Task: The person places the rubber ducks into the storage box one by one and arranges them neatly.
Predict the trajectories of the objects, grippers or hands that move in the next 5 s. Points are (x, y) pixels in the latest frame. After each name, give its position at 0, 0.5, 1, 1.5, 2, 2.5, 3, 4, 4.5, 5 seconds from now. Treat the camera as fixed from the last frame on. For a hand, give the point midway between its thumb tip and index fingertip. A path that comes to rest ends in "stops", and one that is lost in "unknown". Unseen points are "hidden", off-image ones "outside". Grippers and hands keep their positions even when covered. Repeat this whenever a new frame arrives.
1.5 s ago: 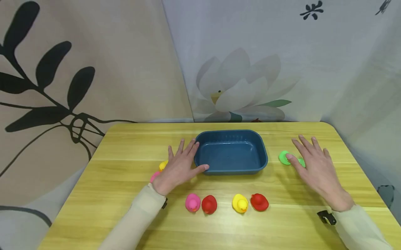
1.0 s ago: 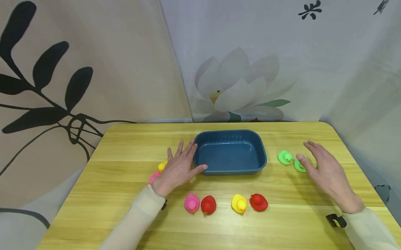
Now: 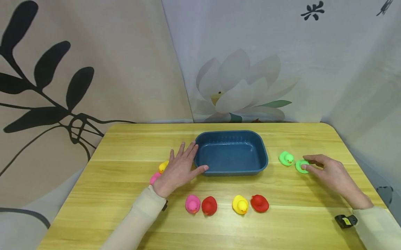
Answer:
green rubber duck: (302, 167) (303, 166) (303, 159) (290, 153) (266, 147) (246, 142) (228, 140) (210, 142) (207, 145) (207, 149)
right hand: (296, 161) (297, 162) (298, 157) (286, 151) (263, 147) (241, 141) (222, 139) (201, 141) (198, 144) (197, 148)

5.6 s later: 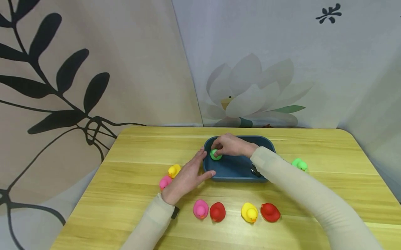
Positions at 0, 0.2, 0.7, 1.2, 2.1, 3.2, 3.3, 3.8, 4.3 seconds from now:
right hand: (207, 153) (207, 152) (213, 144) (227, 141) (265, 144) (296, 155) (296, 157) (296, 164) (296, 165)

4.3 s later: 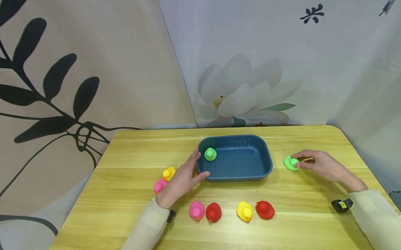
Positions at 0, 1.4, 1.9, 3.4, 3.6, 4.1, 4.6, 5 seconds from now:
green rubber duck: (291, 163) (282, 148) (265, 146) (228, 146) (226, 146) (224, 149) (225, 148) (224, 145)
right hand: (288, 161) (280, 148) (265, 145) (224, 145) (222, 145) (218, 147) (219, 146) (216, 143)

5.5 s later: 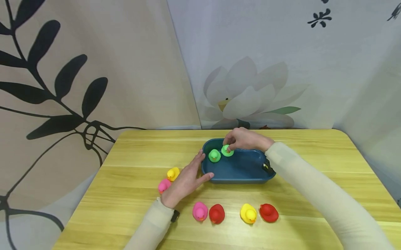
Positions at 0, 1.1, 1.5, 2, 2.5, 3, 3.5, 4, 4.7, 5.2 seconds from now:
right hand: (220, 148) (220, 152) (225, 144) (233, 151) (243, 165) (246, 188) (242, 206) (243, 214) (243, 216) (243, 212)

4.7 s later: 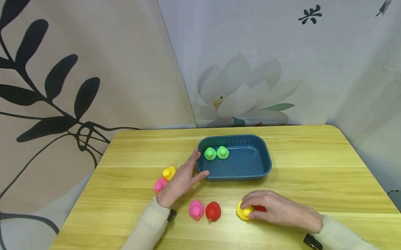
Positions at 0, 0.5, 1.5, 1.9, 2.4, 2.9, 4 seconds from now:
yellow rubber duck: (244, 210) (243, 206) (235, 183) (234, 170) (234, 159) (236, 151) (235, 148)
right hand: (238, 213) (238, 209) (232, 186) (232, 172) (230, 158) (231, 150) (230, 146)

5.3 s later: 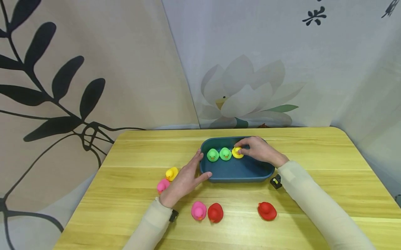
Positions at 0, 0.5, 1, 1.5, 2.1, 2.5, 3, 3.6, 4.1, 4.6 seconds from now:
right hand: (231, 149) (231, 150) (231, 150) (232, 149) (241, 154) (245, 167) (251, 183) (254, 202) (253, 207) (252, 212)

